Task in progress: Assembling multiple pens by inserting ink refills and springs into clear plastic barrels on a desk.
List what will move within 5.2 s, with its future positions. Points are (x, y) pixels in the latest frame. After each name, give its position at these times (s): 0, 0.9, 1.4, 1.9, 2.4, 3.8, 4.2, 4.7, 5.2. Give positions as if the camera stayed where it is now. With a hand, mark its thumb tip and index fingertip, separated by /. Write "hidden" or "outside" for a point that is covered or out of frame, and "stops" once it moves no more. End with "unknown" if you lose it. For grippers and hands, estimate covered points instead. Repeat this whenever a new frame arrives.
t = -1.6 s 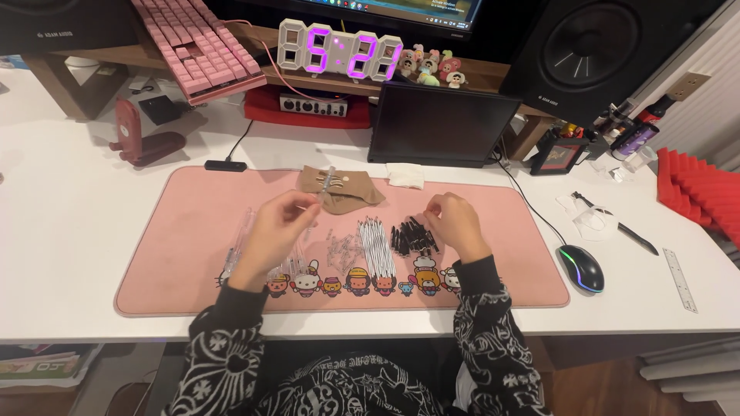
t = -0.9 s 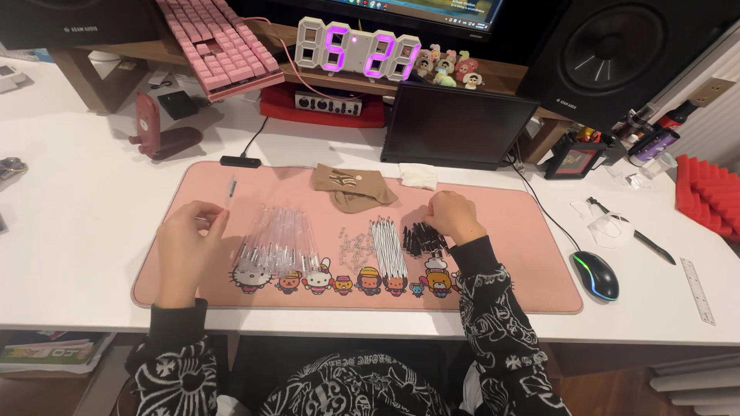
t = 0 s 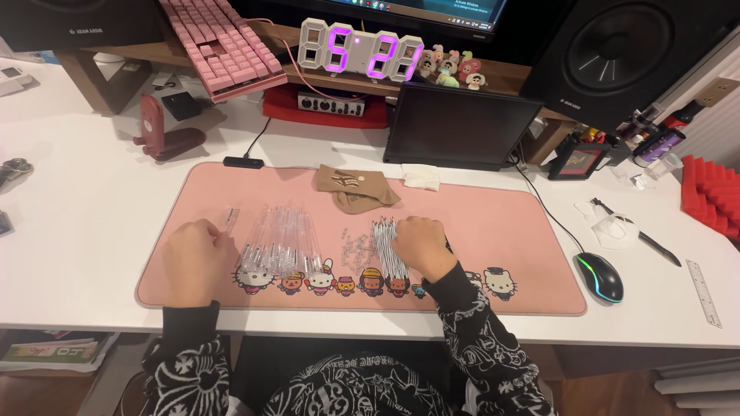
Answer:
white ink refill: hidden (386, 208) (351, 152) (316, 159) (339, 157) (376, 173) (379, 177) (376, 174) (375, 172)
brown cloth with logo: (357, 188) (357, 188) (357, 188) (371, 188) (366, 180) (373, 176) (377, 177) (372, 179) (371, 179)
left hand: (222, 238)/(217, 235) (248, 219)/(239, 222) (352, 186)/(351, 181) (316, 182)/(318, 181) (342, 177)/(345, 180) (370, 188)/(370, 189) (374, 192)/(375, 199) stops
right hand: (401, 239)/(407, 242) (392, 224)/(396, 226) (350, 165)/(346, 167) (323, 188)/(328, 180) (374, 156)/(372, 149) (373, 174)/(368, 173) (384, 169)/(377, 168) (375, 173)/(370, 171) (375, 172)/(368, 172)

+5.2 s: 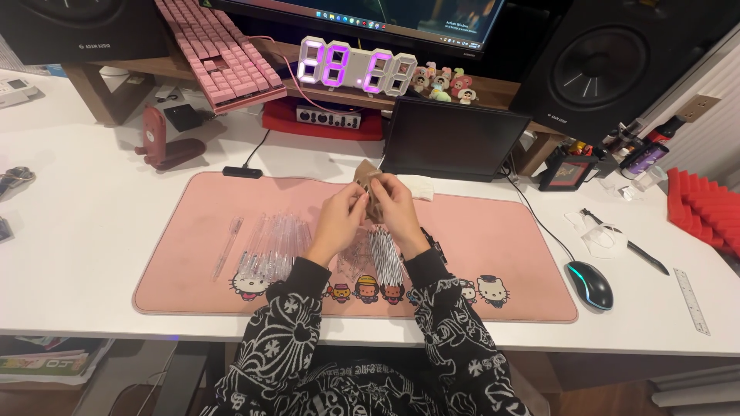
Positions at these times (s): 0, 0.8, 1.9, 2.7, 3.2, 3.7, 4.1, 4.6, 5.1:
clear plastic pen barrel: (228, 247) (228, 247) (228, 247) (228, 247) (228, 247) (228, 247) (233, 236) (238, 222) (288, 187)
white ink refill: (372, 181) (378, 194) (340, 176) (382, 192) (368, 185) (384, 188) (395, 186) (394, 182) (403, 179)
brown cloth with logo: (369, 187) (378, 185) (364, 194) (383, 185) (363, 209) (354, 197) stops
left hand: (366, 198)/(370, 205) (375, 204)/(378, 206) (353, 178)/(356, 180) (375, 207)/(377, 208) (363, 197)/(368, 197) (358, 199)/(357, 198) (240, 210)/(226, 208) (234, 222)/(222, 230) (286, 177)/(300, 171)
right hand: (372, 181)/(366, 181) (389, 176)/(384, 174) (371, 184)/(371, 186) (396, 171)/(391, 171) (371, 188)/(370, 177) (392, 174)/(383, 172) (403, 169)/(397, 166) (407, 170)/(401, 163) (417, 169)/(419, 153)

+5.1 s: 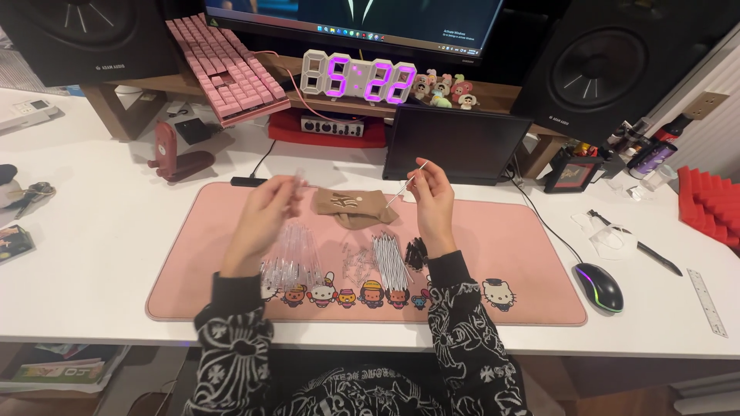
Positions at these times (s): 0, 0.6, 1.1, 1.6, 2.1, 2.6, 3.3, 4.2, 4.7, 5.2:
clear plastic pen barrel: (290, 195) (362, 232) (367, 234) (367, 235) (364, 234) (360, 229) (356, 229) (357, 227) (281, 229) (218, 230)
white ink refill: (405, 185) (409, 187) (410, 185) (411, 185) (392, 192) (370, 206) (358, 225) (357, 227) (282, 230) (218, 233)
left hand: (289, 186)/(303, 180) (374, 217)/(381, 204) (378, 221)/(381, 213) (378, 224)/(384, 216) (376, 221)/(382, 213) (370, 213)/(374, 205) (367, 210)/(369, 201) (368, 206)/(370, 196) (298, 197)/(295, 182) (218, 220)/(214, 220)
right hand: (418, 174)/(419, 159) (422, 173)/(430, 158) (424, 172)/(432, 158) (425, 173)/(433, 159) (403, 179)/(410, 162) (381, 189)/(385, 171) (371, 194)/(368, 188) (370, 197)/(365, 186) (434, 197)/(430, 190) (442, 239)/(445, 244)

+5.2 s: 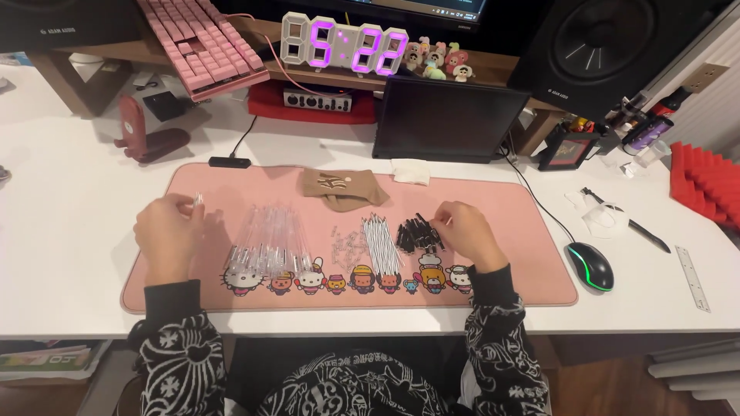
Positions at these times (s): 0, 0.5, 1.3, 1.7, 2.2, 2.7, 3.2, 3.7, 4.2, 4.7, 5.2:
clear plastic pen barrel: (197, 215) (202, 242) (199, 244) stops
white ink refill: (197, 217) (202, 245) stops
brown cloth with logo: (343, 188) (343, 188) (343, 188) (343, 188) (343, 188) (351, 192) (353, 175) (353, 181) (350, 183) (349, 186) (346, 188)
black pen clicker piece: hidden hidden hidden (352, 166) (298, 148) (290, 155) (356, 168) (354, 172) (353, 176) (346, 172) (347, 174)
left hand: (196, 204)/(192, 204) (204, 217)/(199, 218) (202, 196)/(194, 190) (352, 189)/(346, 176) (301, 164)/(298, 159) (287, 169)/(288, 165) (351, 179)/(350, 176) (352, 178)/(353, 174) (348, 180)/(350, 177) (341, 172)/(339, 164) (342, 170)/(342, 164)
right hand: (433, 220)/(437, 225) (438, 223)/(447, 235) (444, 200)/(446, 197) (355, 168)/(350, 157) (330, 153)/(332, 144) (311, 179)/(314, 174) (371, 157)/(368, 151) (360, 165)/(358, 168) (363, 165)/(352, 167) (354, 168)/(354, 169) (355, 167)/(351, 172)

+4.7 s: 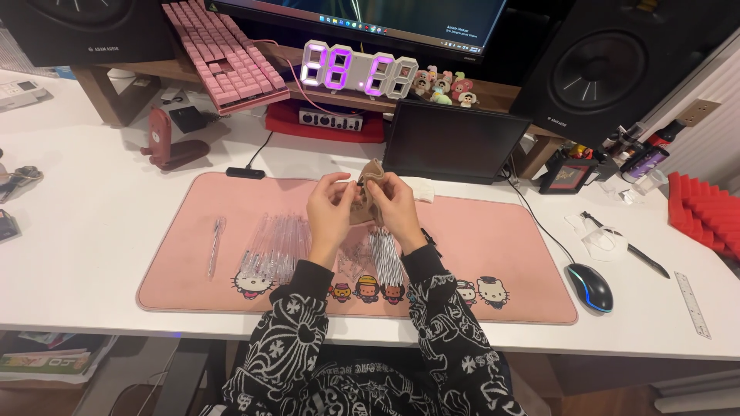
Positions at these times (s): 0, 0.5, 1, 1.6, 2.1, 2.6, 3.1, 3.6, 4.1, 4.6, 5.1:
left hand: (353, 185)/(352, 177) (354, 183)/(355, 178) (352, 181)/(352, 177) (352, 181)/(352, 176) (364, 189)/(359, 186) (359, 186)/(368, 206) (363, 190)/(366, 202) (357, 187)/(366, 203) (366, 193)/(361, 194) (367, 193)/(364, 194) (358, 182)/(363, 192)

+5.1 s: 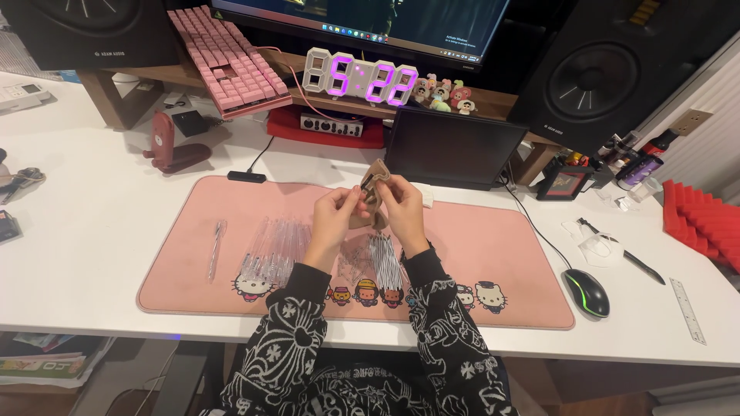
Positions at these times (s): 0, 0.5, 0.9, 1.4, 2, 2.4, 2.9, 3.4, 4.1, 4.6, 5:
clear plastic pen barrel: (216, 251) (216, 251) (216, 251) (218, 238) (220, 224) (330, 213) (368, 234) (367, 231) (367, 233) (364, 231) (362, 229)
white ink refill: (216, 253) (216, 253) (216, 253) (218, 240) (220, 226) (281, 230) (367, 236) (366, 234) (365, 235) (363, 234) (360, 232)
brown cloth with logo: (373, 191) (360, 217) (363, 203) stops
black pen clicker piece: (367, 183) (363, 182) (372, 189) (377, 193) (384, 193) (388, 189) (393, 186) (389, 193) (387, 196) (378, 202) (375, 198)
left hand: (359, 187)/(364, 197) (358, 186)/(363, 194) (367, 195)/(368, 202) (243, 199)/(229, 197) (229, 214)/(218, 224) (351, 195)/(344, 189) (384, 218)/(382, 209) (381, 218)/(379, 209) (378, 220)/(377, 210) (376, 211)/(374, 204) (373, 208)/(370, 201)
right hand: (377, 181)/(374, 176) (364, 195)/(359, 186) (376, 187)/(370, 176) (386, 183)/(386, 174) (392, 180)/(392, 171) (398, 177)/(398, 169) (404, 174)/(404, 168) (399, 175)/(400, 173) (394, 178)/(397, 177) (375, 189)/(378, 184) (374, 189)/(371, 190)

